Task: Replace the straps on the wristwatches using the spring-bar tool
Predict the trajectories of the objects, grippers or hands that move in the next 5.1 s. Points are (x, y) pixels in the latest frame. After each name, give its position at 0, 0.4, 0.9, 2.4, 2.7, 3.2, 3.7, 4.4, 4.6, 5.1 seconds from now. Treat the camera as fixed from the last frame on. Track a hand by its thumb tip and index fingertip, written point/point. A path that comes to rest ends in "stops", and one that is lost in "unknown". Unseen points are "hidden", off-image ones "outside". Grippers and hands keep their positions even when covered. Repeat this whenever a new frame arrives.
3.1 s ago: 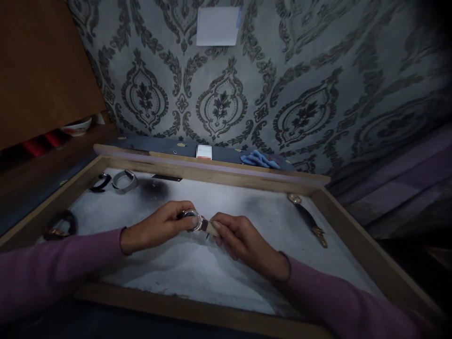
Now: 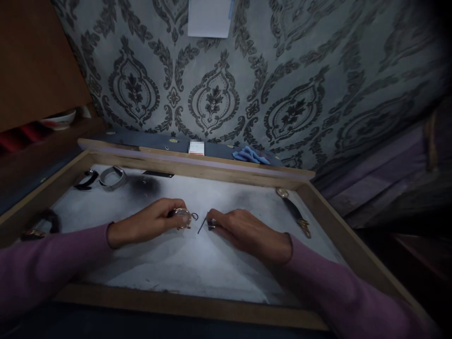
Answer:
round metal watch case: (182, 218) (183, 218) (183, 218) (187, 227) (186, 211) (180, 189) (166, 181) (165, 198) (165, 202) (164, 212)
short strap half with buckle: (214, 226) (221, 226) (225, 226) hidden hidden (225, 197) stops
long pointed strap half: hidden hidden hidden hidden hidden (168, 178) (166, 149) (147, 241) (154, 245) (197, 227)
thin metal spring-bar tool: hidden (221, 221) (233, 222) (197, 222) (200, 217) (194, 207) (189, 198) (183, 202) (173, 213) (184, 211)
left hand: (196, 218)/(187, 226) (196, 218)/(186, 227) (196, 219)/(187, 227) (188, 244)/(193, 218) (184, 219)/(187, 200) (184, 192)/(189, 199) (175, 175)/(177, 185) (164, 220)/(166, 224) (165, 224)/(168, 222) (170, 220)/(165, 220)
right hand: (216, 228)/(211, 225) (225, 219)/(218, 216) (239, 226)/(232, 222) (190, 230)/(192, 234) (186, 209)/(193, 218) (182, 184)/(186, 199) (180, 193)/(183, 203) (184, 197)/(177, 208) (175, 210)/(167, 222) (181, 207)/(181, 224)

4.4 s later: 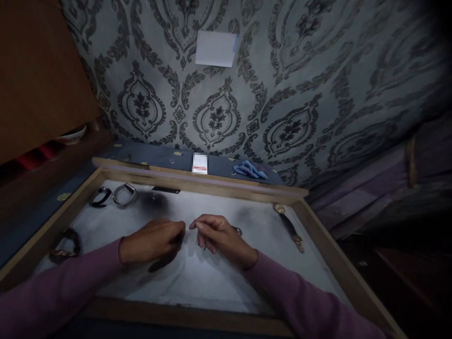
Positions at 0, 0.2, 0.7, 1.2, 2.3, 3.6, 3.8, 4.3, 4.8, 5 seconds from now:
round metal watch case: (178, 222) (178, 225) (177, 234) (178, 236) stops
long pointed strap half: (162, 261) (169, 264) (206, 248) (211, 250) (200, 245) (198, 246) stops
thin metal spring-bar tool: (194, 226) (186, 238) (196, 235) (205, 236) (199, 238) (197, 239) stops
left hand: (176, 240)/(178, 244) (177, 243)/(179, 242) (182, 241)/(177, 241) (186, 248)/(179, 248) (195, 248)/(185, 247) (193, 248)/(183, 246) (193, 249)/(184, 247) (193, 250)/(183, 248) stops
right hand: (196, 223)/(188, 230) (190, 237)/(180, 245) (193, 233)/(192, 246) (206, 231)/(199, 232) (199, 236)/(191, 240) (198, 241)/(187, 238) (199, 241)/(188, 238) (198, 241)/(190, 242) (197, 242)/(191, 245) (196, 243)/(192, 248)

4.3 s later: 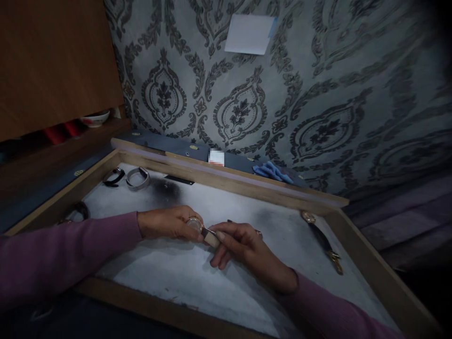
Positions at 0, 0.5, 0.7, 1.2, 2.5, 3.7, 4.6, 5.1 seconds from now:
right hand: (215, 232)/(202, 234) (213, 234)/(203, 238) (211, 235)/(204, 242) (211, 238)/(202, 247) (211, 240)/(203, 253) (210, 234)/(208, 247) (211, 234)/(211, 251) (210, 234)/(211, 250)

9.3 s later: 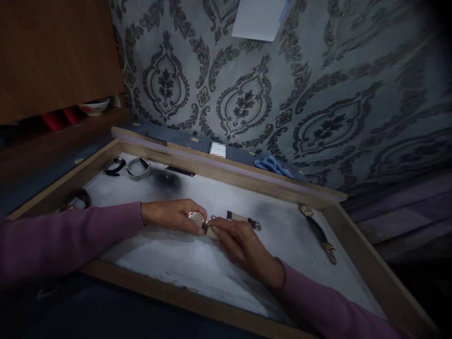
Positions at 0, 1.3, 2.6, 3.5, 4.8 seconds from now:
round metal watch case: (196, 219) (196, 207) (200, 190) (195, 191) (189, 198)
long pointed strap half: (212, 233) (215, 228) (222, 199) stops
thin metal spring-bar tool: (210, 225) (216, 220) (260, 182) (261, 181) (254, 185)
left hand: (209, 237)/(201, 232) (210, 222)/(202, 222) (210, 195)/(202, 195) (200, 200)/(197, 196) (207, 191)/(192, 201)
right hand: (214, 228)/(206, 240) (214, 222)/(210, 235) (241, 184)/(235, 191) (237, 184)/(230, 191) (225, 191)/(229, 202)

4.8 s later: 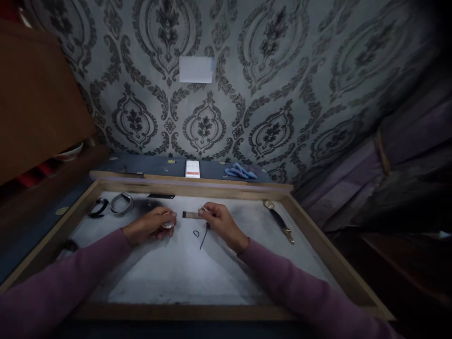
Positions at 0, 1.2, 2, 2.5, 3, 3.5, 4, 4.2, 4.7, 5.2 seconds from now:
round metal watch case: (169, 223) (182, 224) (174, 214) (175, 212) (175, 213) (177, 216) (178, 217) (178, 217) (178, 216) (177, 213)
thin metal spring-bar tool: (204, 209) (200, 215) (192, 225) (187, 233) (188, 241) (188, 241) (188, 241) (188, 241) (179, 251) (188, 232)
left hand: (182, 214)/(173, 224) (190, 231)/(182, 235) (184, 215)/(176, 222) (183, 211)/(177, 219) (184, 211)/(176, 220) (185, 213)/(176, 222) (186, 214)/(176, 224) (186, 214)/(177, 224) (188, 212)/(177, 223) (185, 207)/(175, 219)
right hand: (196, 210)/(202, 218) (192, 219)/(195, 224) (196, 229)/(191, 231) (193, 239)/(189, 239) (223, 217)/(222, 222) (218, 227)/(219, 227) (217, 226)/(219, 228) (215, 226)/(216, 229) (185, 259)/(187, 261) (195, 236)/(194, 239)

